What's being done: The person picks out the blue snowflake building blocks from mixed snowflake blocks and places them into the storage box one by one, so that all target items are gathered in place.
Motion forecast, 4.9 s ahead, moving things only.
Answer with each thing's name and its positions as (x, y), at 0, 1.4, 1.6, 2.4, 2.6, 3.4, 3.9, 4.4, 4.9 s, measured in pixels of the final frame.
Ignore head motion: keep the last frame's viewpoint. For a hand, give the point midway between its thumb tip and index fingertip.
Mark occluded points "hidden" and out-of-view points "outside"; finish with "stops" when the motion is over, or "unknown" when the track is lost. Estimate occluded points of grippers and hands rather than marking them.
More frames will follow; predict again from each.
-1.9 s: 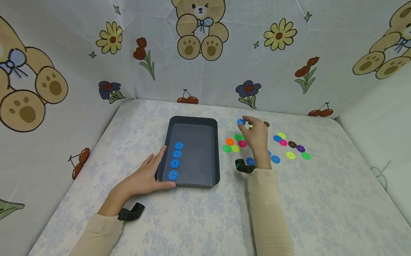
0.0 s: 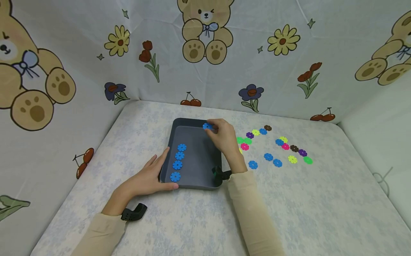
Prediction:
blue snowflake block: (207, 127) (189, 132) (187, 134) (184, 139) stops
right hand: (209, 125) (190, 133) (188, 133) (184, 138) (184, 139) (185, 137) (190, 136) (193, 138) (198, 138)

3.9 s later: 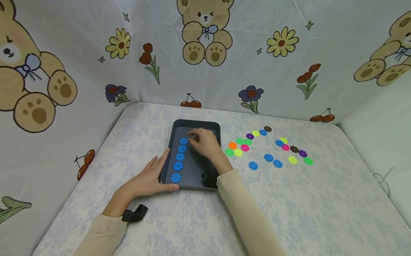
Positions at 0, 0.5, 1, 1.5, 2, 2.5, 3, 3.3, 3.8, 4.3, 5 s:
right hand: (190, 138) (194, 139) (198, 139) (205, 137) (215, 135) (223, 135) (236, 133) (243, 134) (255, 137) (263, 140) (270, 152)

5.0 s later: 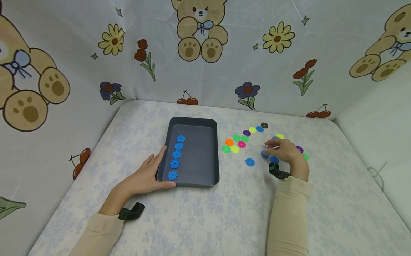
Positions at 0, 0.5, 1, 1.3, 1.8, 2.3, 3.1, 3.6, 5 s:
blue snowflake block: (265, 154) (264, 153) (265, 152) (263, 150) (261, 145) (257, 139) (245, 133) (237, 132) (207, 144)
right hand: (267, 149) (266, 154) (266, 153) (265, 151) (263, 146) (258, 140) (246, 135) (238, 133) (207, 145)

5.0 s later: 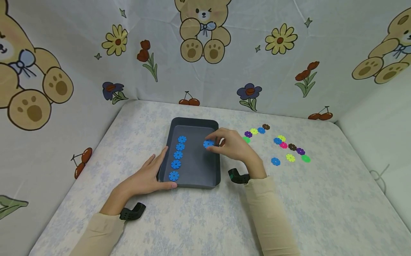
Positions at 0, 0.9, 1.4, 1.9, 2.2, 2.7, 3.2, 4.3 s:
blue snowflake block: (209, 144) (192, 159) (187, 168) (186, 174) stops
right hand: (209, 146) (193, 160) (187, 169) (186, 175) (186, 176) (184, 179) (185, 179) (190, 175)

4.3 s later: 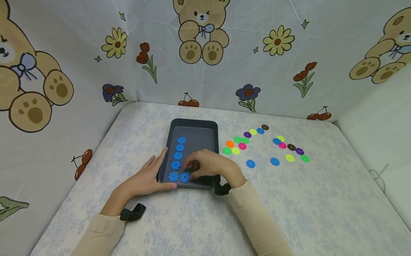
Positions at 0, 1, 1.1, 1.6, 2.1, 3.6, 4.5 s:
right hand: (189, 175) (216, 154) (219, 153) (229, 149) (236, 146) (262, 142) (273, 154)

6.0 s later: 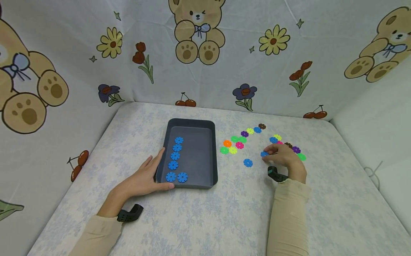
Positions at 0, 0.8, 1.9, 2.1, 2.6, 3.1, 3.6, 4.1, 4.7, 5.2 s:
blue snowflake block: (265, 154) (261, 149) (246, 141) (243, 140) (234, 138) (223, 139) (214, 142) (202, 147) (192, 153) (185, 162)
right hand: (267, 156) (263, 151) (248, 142) (246, 141) (236, 140) (225, 141) (215, 143) (204, 148) (194, 155) (186, 163)

